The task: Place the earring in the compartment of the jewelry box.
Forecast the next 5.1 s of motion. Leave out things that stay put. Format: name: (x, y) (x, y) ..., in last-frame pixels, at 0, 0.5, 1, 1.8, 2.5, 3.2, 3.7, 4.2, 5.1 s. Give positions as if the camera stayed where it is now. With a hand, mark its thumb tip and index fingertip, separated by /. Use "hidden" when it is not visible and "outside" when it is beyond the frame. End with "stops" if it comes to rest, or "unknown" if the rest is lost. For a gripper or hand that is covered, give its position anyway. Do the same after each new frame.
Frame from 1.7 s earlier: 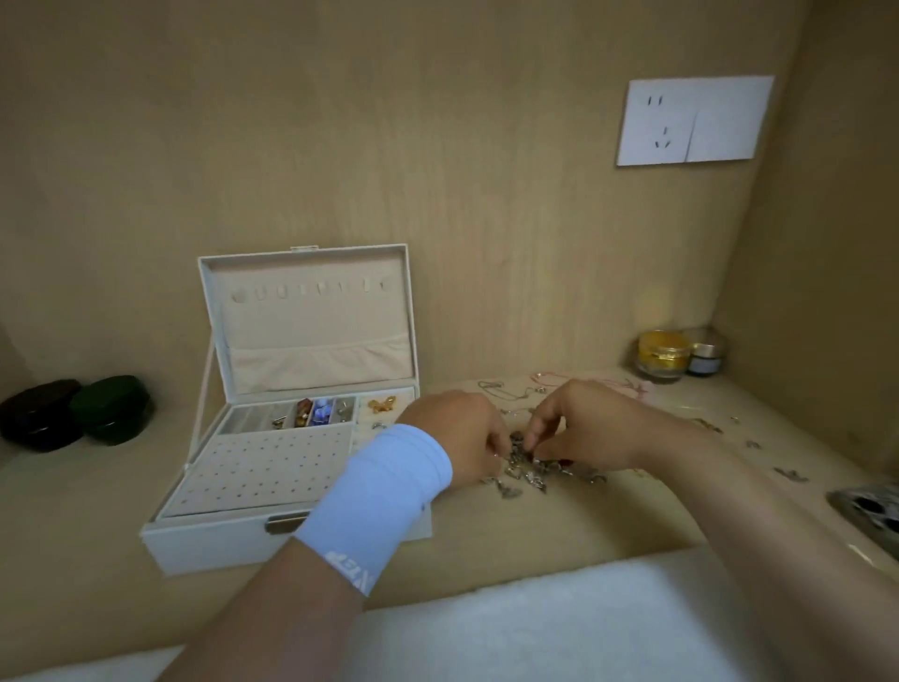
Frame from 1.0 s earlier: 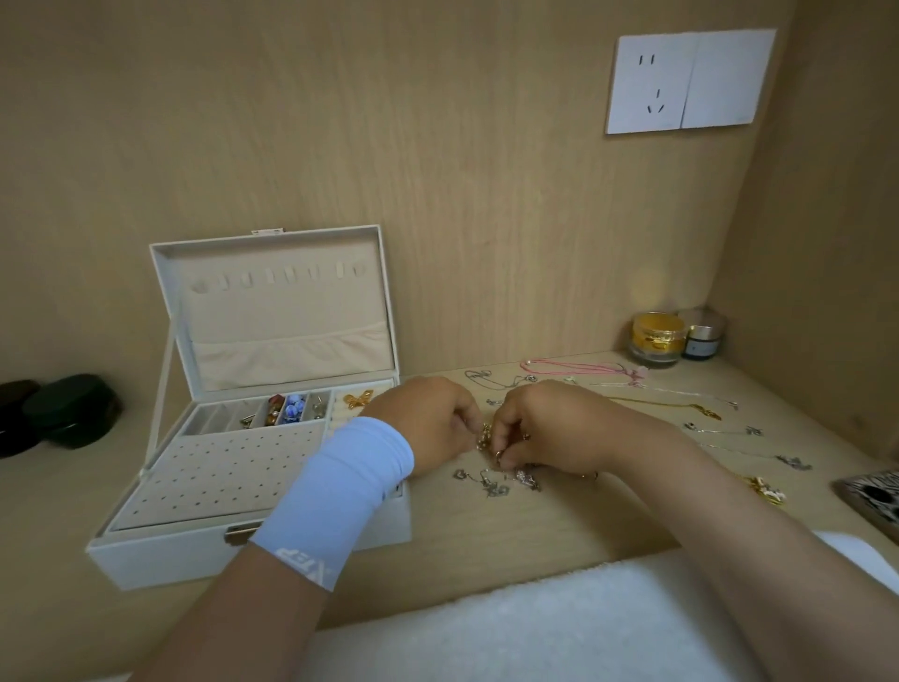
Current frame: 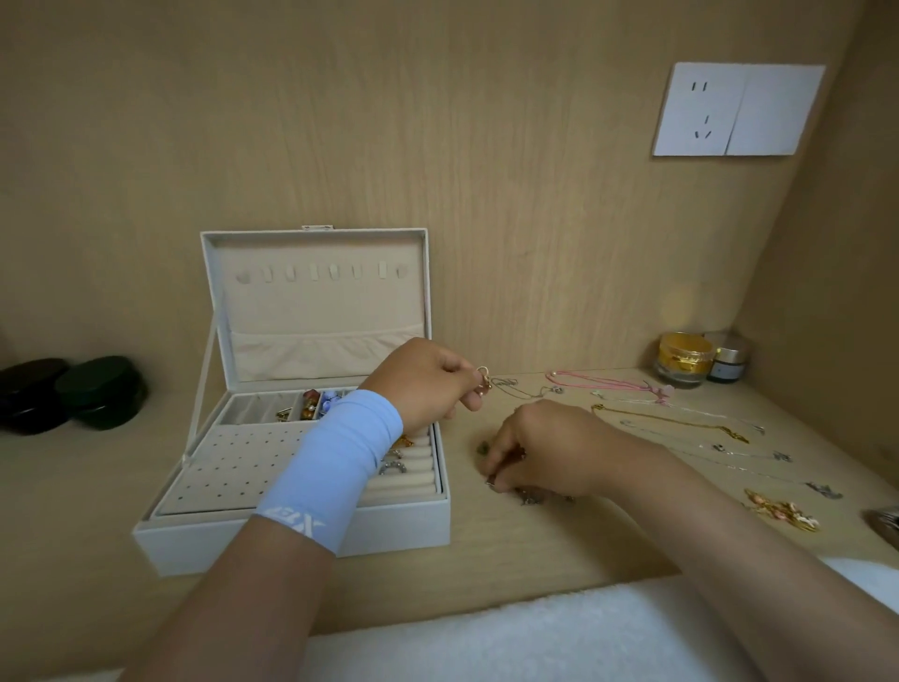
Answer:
gold earring: (483, 380) (468, 365) (303, 365) hidden hidden (283, 414) stops
gold earring: (492, 481) (513, 447) (350, 329) hidden hidden (289, 413) stops
left hand: (477, 368)/(487, 391) (465, 354)/(472, 372) (301, 361)/(312, 358) (238, 388)/(259, 384) (317, 378)/(324, 375) (547, 436)/(552, 424) (571, 427)/(581, 416) (570, 408)/(573, 392) (526, 462)/(540, 460)
right hand: (495, 484)/(481, 478) (486, 428)/(484, 428) (354, 326)/(352, 327) (257, 385)/(266, 388) (388, 347)/(393, 357) (577, 458)/(574, 456) (581, 422)/(583, 436) (575, 392)/(566, 391) (579, 484)/(579, 471)

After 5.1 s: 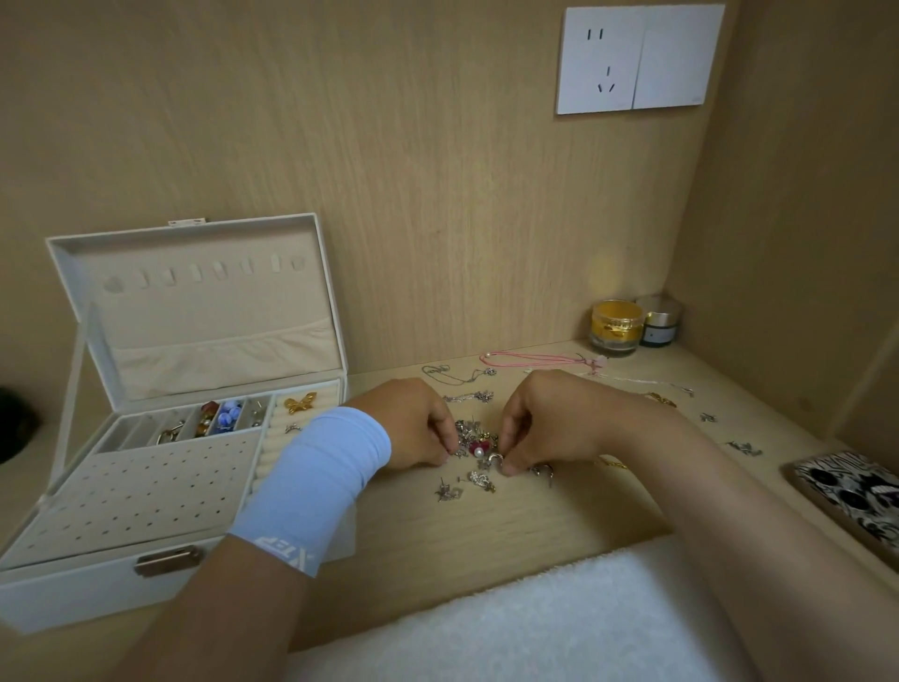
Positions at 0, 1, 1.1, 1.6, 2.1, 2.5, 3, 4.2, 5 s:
silver earring: hidden hidden hidden (505, 461) (492, 391) (448, 392) (454, 398) (134, 416) (147, 436)
silver earring: hidden hidden hidden hidden hidden hidden (489, 415) (138, 425) (151, 435)
left hand: (446, 453)/(460, 450) (453, 481)/(459, 467) (446, 487)/(457, 473) (464, 461)/(479, 430) (501, 409)/(504, 390) (451, 389)/(450, 392) (455, 398)/(454, 400) (104, 413)/(104, 404) (95, 403)/(104, 400)
right hand: (498, 471)/(499, 457) (528, 463)/(530, 441) (524, 463)/(526, 447) (509, 472)/(506, 458) (499, 390)/(499, 390) (512, 427)/(494, 423) (500, 410)/(494, 413) (126, 404)/(120, 417) (142, 395)/(181, 406)

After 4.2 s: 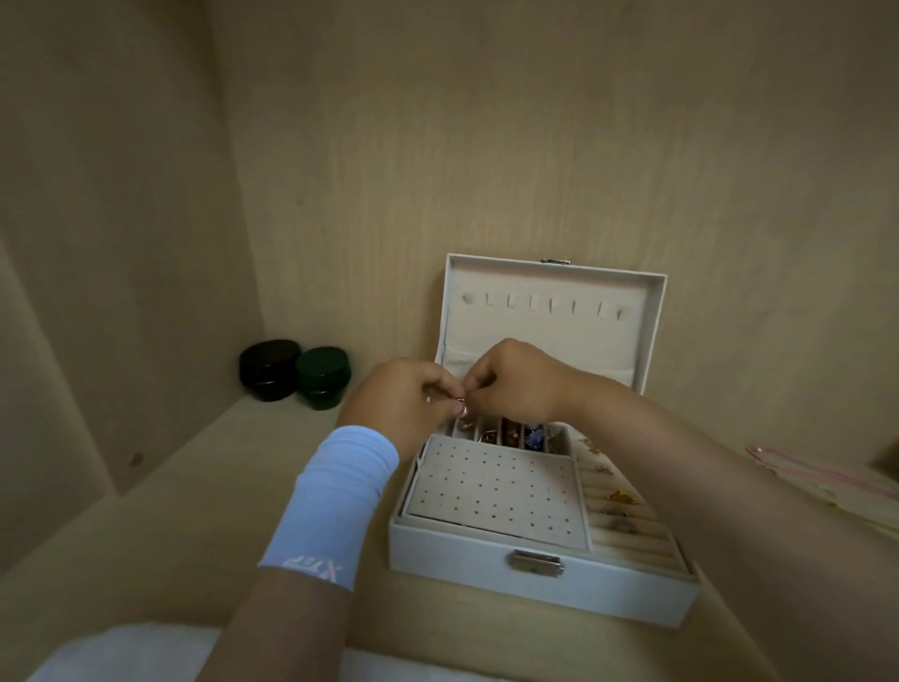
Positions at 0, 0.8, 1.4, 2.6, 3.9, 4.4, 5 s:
silver earring: (462, 409) (466, 430) stops
left hand: (461, 403)/(468, 398) (463, 395)/(472, 395) (737, 476)/(745, 476) (737, 453)/(732, 478) (755, 551)/(783, 549) (726, 500)/(753, 502) (746, 520)/(757, 529)
right hand: (465, 399)/(457, 408) (478, 395)/(505, 414) (748, 501)/(731, 495) (749, 497)/(746, 502) (817, 546)/(815, 545) (825, 547)/(822, 546) (781, 504)/(778, 518)

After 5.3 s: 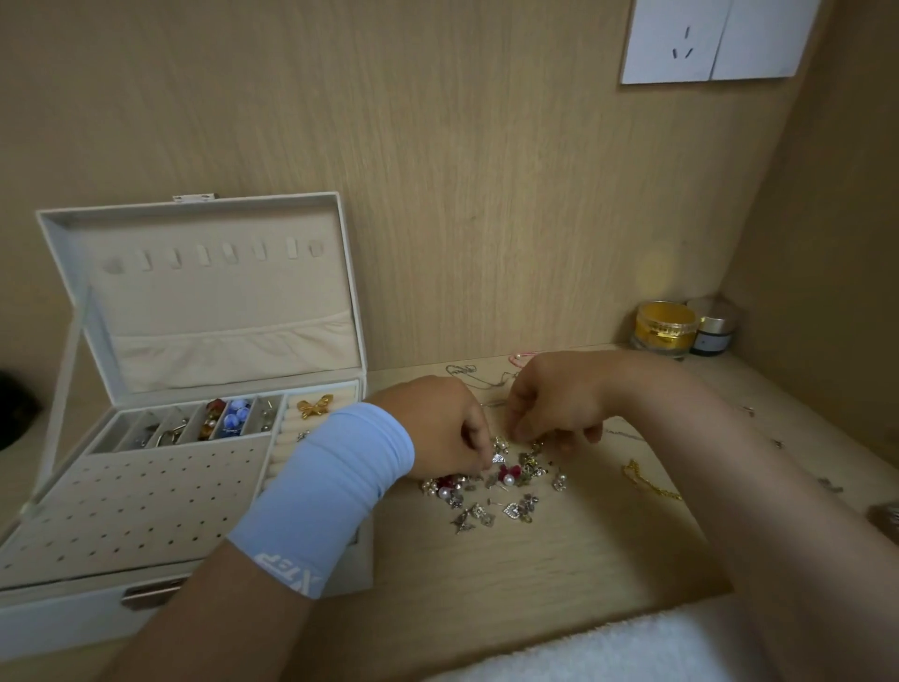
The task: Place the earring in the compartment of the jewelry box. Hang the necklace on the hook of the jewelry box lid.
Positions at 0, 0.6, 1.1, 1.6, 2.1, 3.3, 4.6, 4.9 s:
thin silver pendant necklace: (513, 403) (513, 403) (513, 403) (513, 403) (513, 403) (503, 404) (408, 373) (430, 363)
left hand: (483, 459)/(491, 467) (475, 395)/(481, 404) (474, 441)/(480, 450) (527, 480)/(538, 469) (514, 475)/(517, 465) (460, 404)/(469, 402) (427, 329)/(439, 343) (411, 307)/(422, 328)
right hand: (517, 432)/(511, 435) (501, 427)/(488, 419) (513, 466)/(515, 458) (541, 455)/(531, 450) (543, 462)/(527, 452) (508, 401)/(523, 408) (466, 378)/(450, 393) (487, 353)/(476, 369)

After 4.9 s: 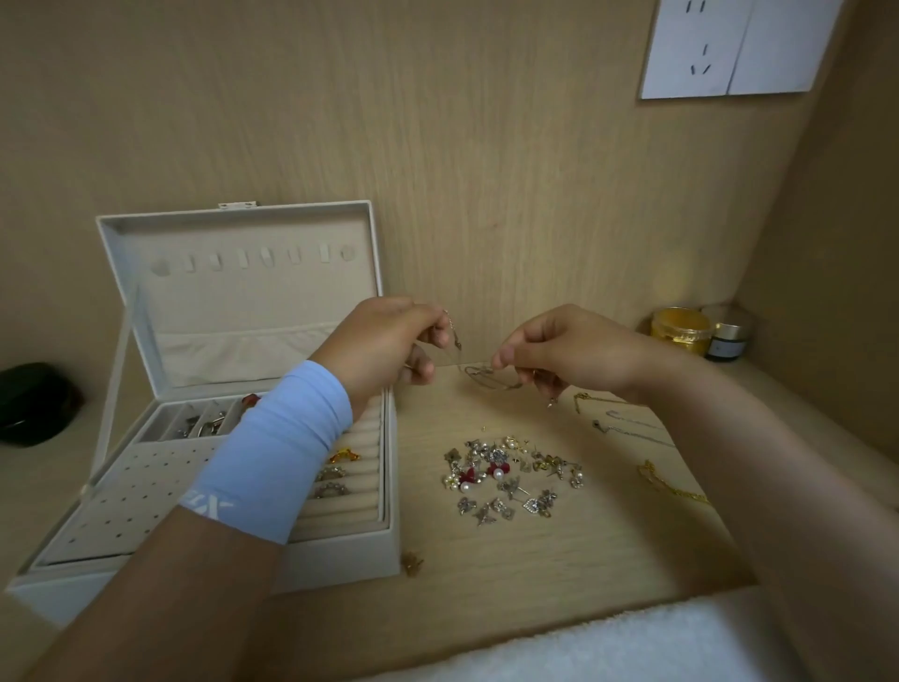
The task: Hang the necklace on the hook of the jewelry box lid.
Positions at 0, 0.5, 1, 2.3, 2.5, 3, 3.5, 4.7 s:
thin silver pendant necklace: (465, 360) (508, 360) (508, 369) (86, 252) (105, 281) (127, 274) (114, 293) (136, 290)
left hand: (437, 309)/(448, 329) (460, 271)/(471, 288) (486, 267)/(491, 291) (76, 205)/(89, 226) (101, 247)/(91, 275) (127, 263)/(76, 301) (138, 304)/(157, 321) (169, 313)/(177, 296)
right hand: (508, 355)/(496, 370) (518, 356)/(507, 360) (521, 277)/(508, 296) (110, 183)/(102, 224) (122, 231)/(127, 255) (164, 246)/(166, 253) (142, 348)/(122, 365) (139, 255)/(139, 273)

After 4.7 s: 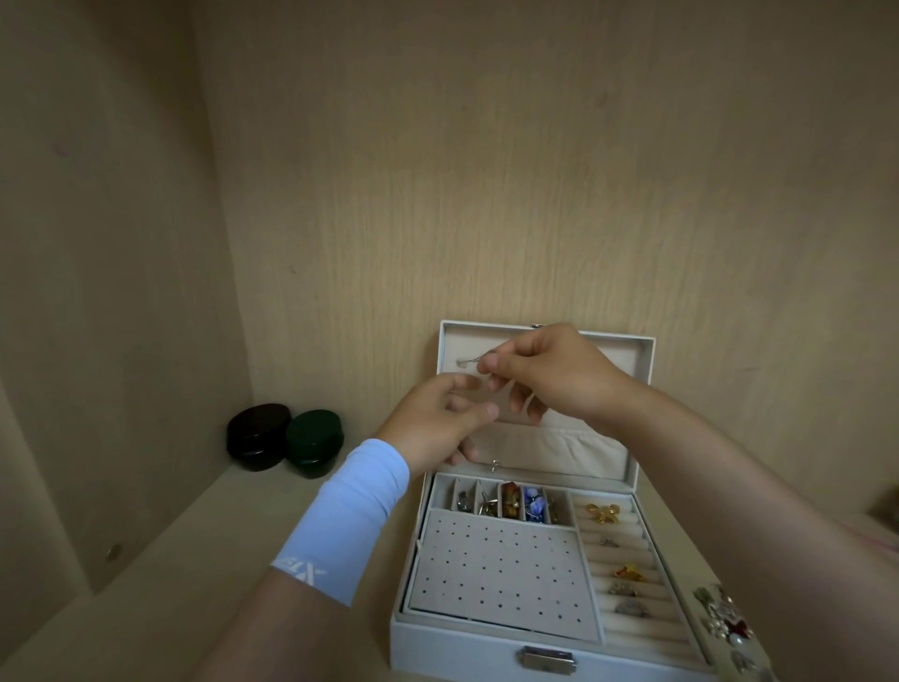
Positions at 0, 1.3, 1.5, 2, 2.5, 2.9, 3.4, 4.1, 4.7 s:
left hand: (493, 406)/(487, 390) (451, 417)/(465, 402) (453, 426)/(463, 407) (452, 426)/(468, 413) (462, 428)/(468, 413) (466, 429)/(473, 402) (487, 518)/(446, 451) (546, 554)/(489, 467) outside
right hand: (489, 360)/(482, 373) (505, 351)/(501, 363) (484, 378)/(484, 394) (472, 402)/(506, 424) (483, 393)/(479, 396) (496, 396)/(481, 404) (594, 516)/(593, 474) (684, 633)/(676, 549) outside

